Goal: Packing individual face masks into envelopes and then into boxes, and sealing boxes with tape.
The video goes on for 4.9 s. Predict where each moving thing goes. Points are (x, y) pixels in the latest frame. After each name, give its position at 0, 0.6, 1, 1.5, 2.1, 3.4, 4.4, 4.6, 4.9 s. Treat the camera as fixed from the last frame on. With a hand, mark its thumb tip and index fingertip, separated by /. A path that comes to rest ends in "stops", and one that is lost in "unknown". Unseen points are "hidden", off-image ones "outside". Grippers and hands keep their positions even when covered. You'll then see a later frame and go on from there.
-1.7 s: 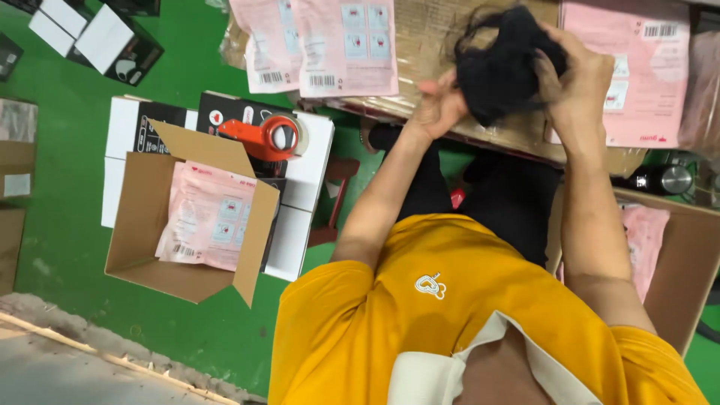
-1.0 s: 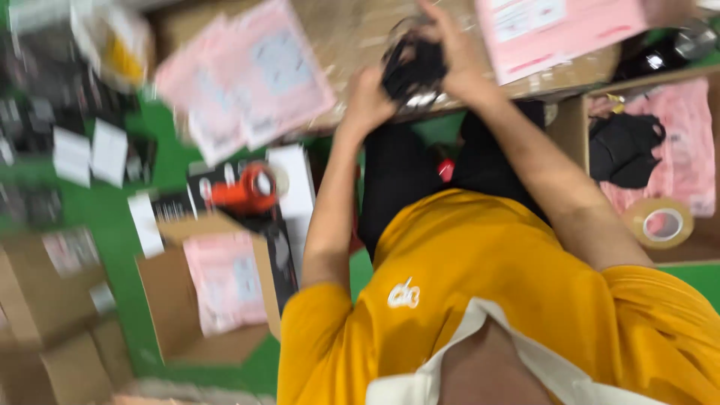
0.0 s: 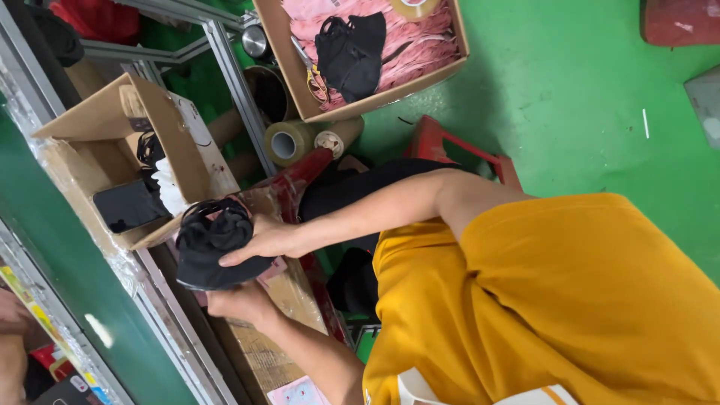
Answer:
stack of black face masks: (218, 245) (186, 237) (242, 244) hidden hidden hidden hidden hidden hidden
pink mask envelope: (268, 270) (236, 245) (268, 243) (299, 265) (292, 206) (225, 285) stops
stack of black face masks: hidden (5, 77) (5, 77) hidden hidden (162, 224) (187, 251) (154, 268) (191, 206)
left hand: (232, 251)/(219, 253) (176, 285)/(174, 284) (230, 283)/(189, 270) (297, 264)/(282, 252) (266, 211)/(274, 202) (206, 219)/(140, 246) (244, 227)/(210, 240) (229, 260)/(209, 249) (238, 262)/(244, 232)
right hand: (229, 269)/(219, 248) (213, 232)/(188, 210) (238, 230)/(244, 226) (312, 251)/(307, 252) (282, 197)/(270, 188) (160, 203)/(158, 201) (252, 214)/(244, 205) (224, 217)/(210, 213) (233, 189)/(232, 179)

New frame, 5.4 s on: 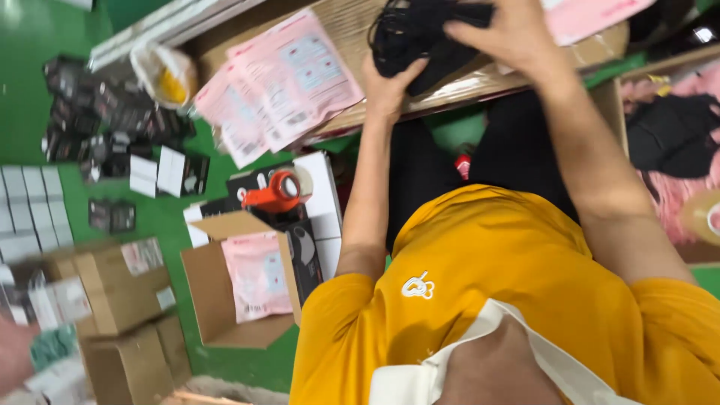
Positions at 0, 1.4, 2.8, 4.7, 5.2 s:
stack of black face masks: (425, 39) outside hidden hidden hidden
pink mask envelope: (591, 16) outside (494, 46) (303, 50) (308, 36)
left hand: (420, 64)/(403, 38) outside (497, 27)/(494, 5) (339, 59)/(315, 42) outside
right hand: (455, 36)/(461, 2) outside (526, 33)/(516, 15) unknown

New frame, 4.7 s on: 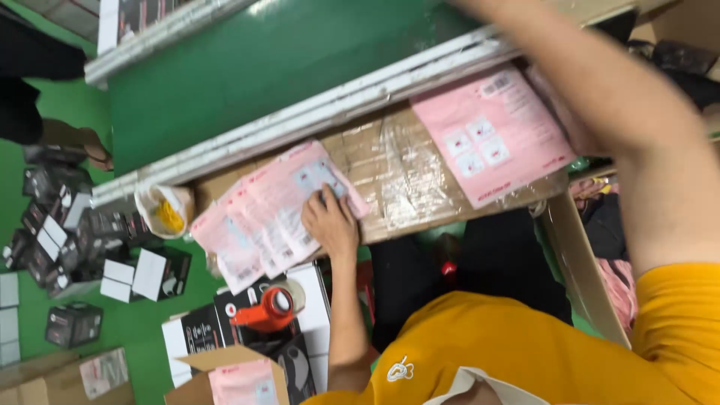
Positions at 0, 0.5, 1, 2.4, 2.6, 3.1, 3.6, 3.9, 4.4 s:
pink mask envelope: (315, 189) (329, 187) stops
stack of black face masks: hidden hidden (420, 166) (428, 146) (420, 153) (431, 185) (653, 151) (616, 134) (628, 86)
pink mask envelope: (493, 133) (493, 133) (493, 133) (493, 133) (493, 133) (493, 133) (493, 133) (508, 100) (495, 168)
left hand: (344, 195)/(325, 183) (372, 156)/(311, 126) (421, 187)/(388, 160) (402, 175)/(400, 146) (423, 178)/(396, 154) (430, 197)/(431, 173) unknown

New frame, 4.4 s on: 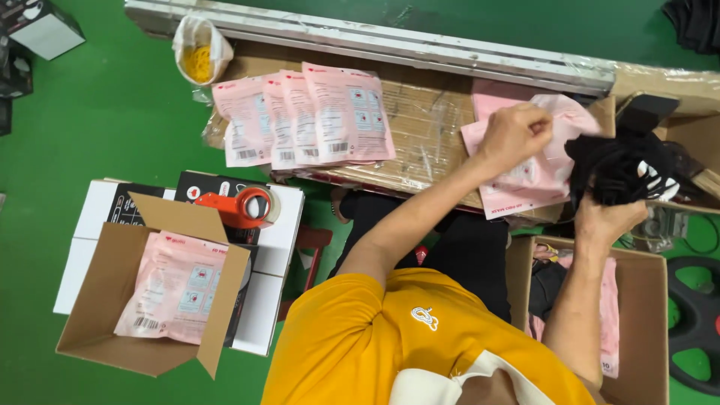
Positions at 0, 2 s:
pink mask envelope: (526, 160) (402, 226)
left hand: (549, 131)/(553, 122) (486, 150)/(465, 139)
right hand: (594, 175)/(621, 168) (469, 166)/(454, 158)

